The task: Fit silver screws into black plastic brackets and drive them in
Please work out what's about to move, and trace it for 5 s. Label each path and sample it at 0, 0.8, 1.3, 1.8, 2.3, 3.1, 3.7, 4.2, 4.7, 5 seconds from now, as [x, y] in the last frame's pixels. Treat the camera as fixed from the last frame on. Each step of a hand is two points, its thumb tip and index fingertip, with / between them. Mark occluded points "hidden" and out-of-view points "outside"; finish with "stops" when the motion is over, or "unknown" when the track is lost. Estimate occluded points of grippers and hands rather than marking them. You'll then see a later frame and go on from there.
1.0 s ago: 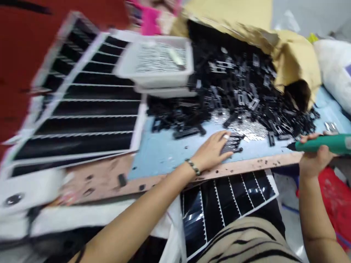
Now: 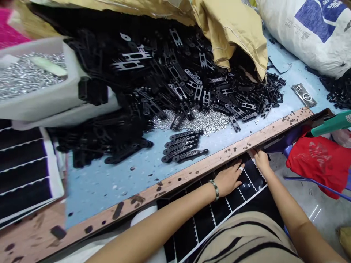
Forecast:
bunch of assembled black plastic brackets: [183, 147] [183, 147] [184, 151] [185, 151] [187, 150] [178, 153] [181, 152] [178, 155] [182, 154] [183, 155]
strip of black stickers: hidden [177, 171] [169, 186] [172, 188] [176, 181] [168, 185] [161, 188] hidden hidden hidden
left hand: [240, 182]/[244, 166] [182, 174]/[190, 163] [156, 187]/[172, 173] [162, 186]/[175, 174] [168, 179]/[178, 167] [144, 186]/[153, 169] [152, 191]/[163, 173] [150, 184]/[164, 169] [154, 178]/[160, 162] [156, 179]/[163, 163]

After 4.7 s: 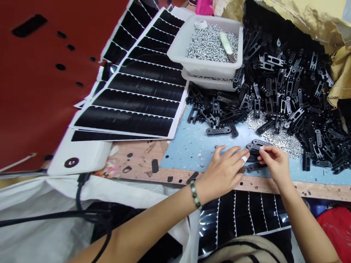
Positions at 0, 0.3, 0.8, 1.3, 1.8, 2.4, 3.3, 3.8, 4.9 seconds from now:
bunch of assembled black plastic brackets: [256, 153] [255, 154] [255, 154] [256, 155] [258, 153] [258, 156] [262, 157] stops
left hand: [243, 167]/[251, 156] [242, 169]/[252, 158] [245, 168]/[252, 156] [244, 165]/[253, 155] [244, 155]/[255, 140] [248, 162]/[255, 151] [253, 166]/[260, 152] [255, 159]/[258, 147] [257, 158]/[261, 142]
right hand: [261, 151]/[261, 151] [259, 151]/[259, 151] [258, 152]/[258, 153] [258, 152]/[262, 153] [264, 155]/[262, 155] [263, 144]/[262, 146] [260, 160]/[259, 150] [268, 140]/[266, 141] [271, 143]/[276, 138]

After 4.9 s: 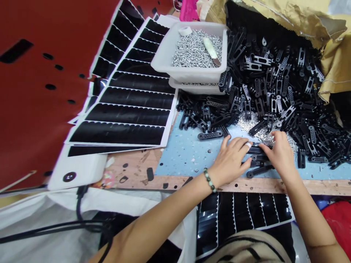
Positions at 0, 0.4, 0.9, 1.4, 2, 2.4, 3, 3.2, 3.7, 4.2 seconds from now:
bunch of assembled black plastic brackets: [258, 159] [256, 158] [258, 157] [257, 157] [249, 163] [257, 159] [251, 153] stops
sheet of black stickers: [241, 216] [241, 216] [241, 216] [241, 216] [241, 216] [241, 216] [253, 205] [246, 204] [233, 206] [236, 208]
left hand: [250, 161]/[253, 144] [254, 172]/[257, 142] [251, 170]/[256, 147] [258, 170]/[259, 145] [248, 177]/[242, 156] [258, 174]/[260, 149] [272, 234]/[287, 224] [280, 222]/[295, 210] [280, 212]/[290, 192] [282, 212]/[290, 199]
right hand: [264, 144]/[270, 139] [263, 165]/[265, 152] [255, 178]/[248, 166] [275, 171]/[276, 155] [263, 145]/[259, 154] [297, 176]/[289, 172] [308, 193]/[303, 189] [302, 199]/[304, 192] [287, 201]/[287, 194] [303, 198]/[298, 202]

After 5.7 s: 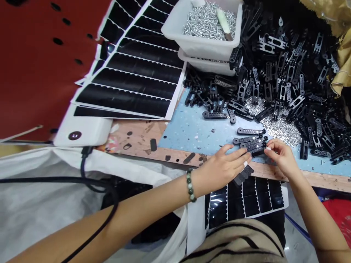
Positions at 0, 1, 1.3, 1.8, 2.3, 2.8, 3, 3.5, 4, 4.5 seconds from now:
strip of black stickers: [243, 175] [248, 173] [239, 168] [235, 174] [235, 174] [238, 172] [236, 171] [234, 168] [234, 163] [222, 160]
left hand: [242, 166]/[251, 163] [244, 164]/[255, 161] [244, 162]/[254, 157] [232, 167]/[243, 159] [231, 166]/[243, 158] [233, 165]/[246, 156] [235, 165]/[245, 157] [234, 162]/[244, 151] [236, 158]/[246, 149] [225, 153]/[237, 142]
right hand: [265, 150]/[267, 154] [263, 148]/[268, 152] [257, 155]/[262, 142] [253, 146]/[254, 145] [251, 148]/[252, 148] [250, 147]/[255, 142] [246, 156]/[249, 143] [254, 141]/[253, 141] [251, 144]/[255, 135] [250, 139]/[248, 139]

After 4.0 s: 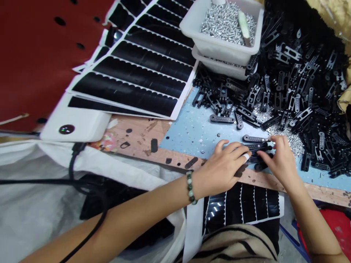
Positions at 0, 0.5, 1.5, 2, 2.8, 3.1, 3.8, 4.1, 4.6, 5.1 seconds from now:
bunch of assembled black plastic brackets: [258, 151] [253, 151] [254, 152] [254, 152] [257, 152] [260, 148] [260, 148] [260, 148] [267, 151] [262, 148]
strip of black stickers: [241, 171] [230, 167] [236, 165] [237, 160] hidden hidden [318, 170] [309, 163] hidden hidden
left hand: [243, 166]/[253, 157] [233, 160]/[246, 149] [235, 164]/[246, 153] [239, 154]/[248, 142] [242, 166]/[253, 152] [258, 212]/[273, 169] [297, 192]/[310, 177] [300, 181]/[307, 161] [277, 171]/[282, 135] [258, 163]/[265, 140]
right hand: [258, 152]/[263, 143] [259, 147]/[256, 147] [249, 151]/[252, 142] [261, 136]/[258, 138] [258, 157]/[259, 146] [261, 202]/[255, 207] [327, 175]/[321, 173] [314, 162]/[307, 160] [301, 175]/[304, 164] [258, 169]/[255, 152]

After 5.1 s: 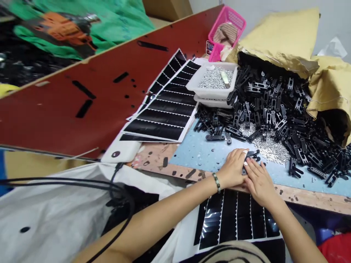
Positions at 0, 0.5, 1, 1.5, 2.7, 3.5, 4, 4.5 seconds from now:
bunch of assembled black plastic brackets: [251, 159] [208, 182] hidden hidden hidden hidden hidden hidden
single black plastic bracket: hidden hidden hidden [238, 147] [255, 139] [265, 153] [242, 154] [254, 157]
left hand: [247, 173]/[250, 151] [200, 208]/[205, 172] [196, 192]/[206, 173] [245, 142]/[247, 146] [258, 144]/[258, 145] [262, 153]/[262, 154] [243, 158]/[246, 158] [252, 158]/[254, 157]
right hand: [246, 178]/[243, 163] [264, 177]/[260, 168] [238, 139]/[239, 134] [277, 147]/[274, 146] [285, 133]/[284, 132] [266, 157]/[266, 154] [257, 160]/[253, 157] [260, 163]/[260, 162]

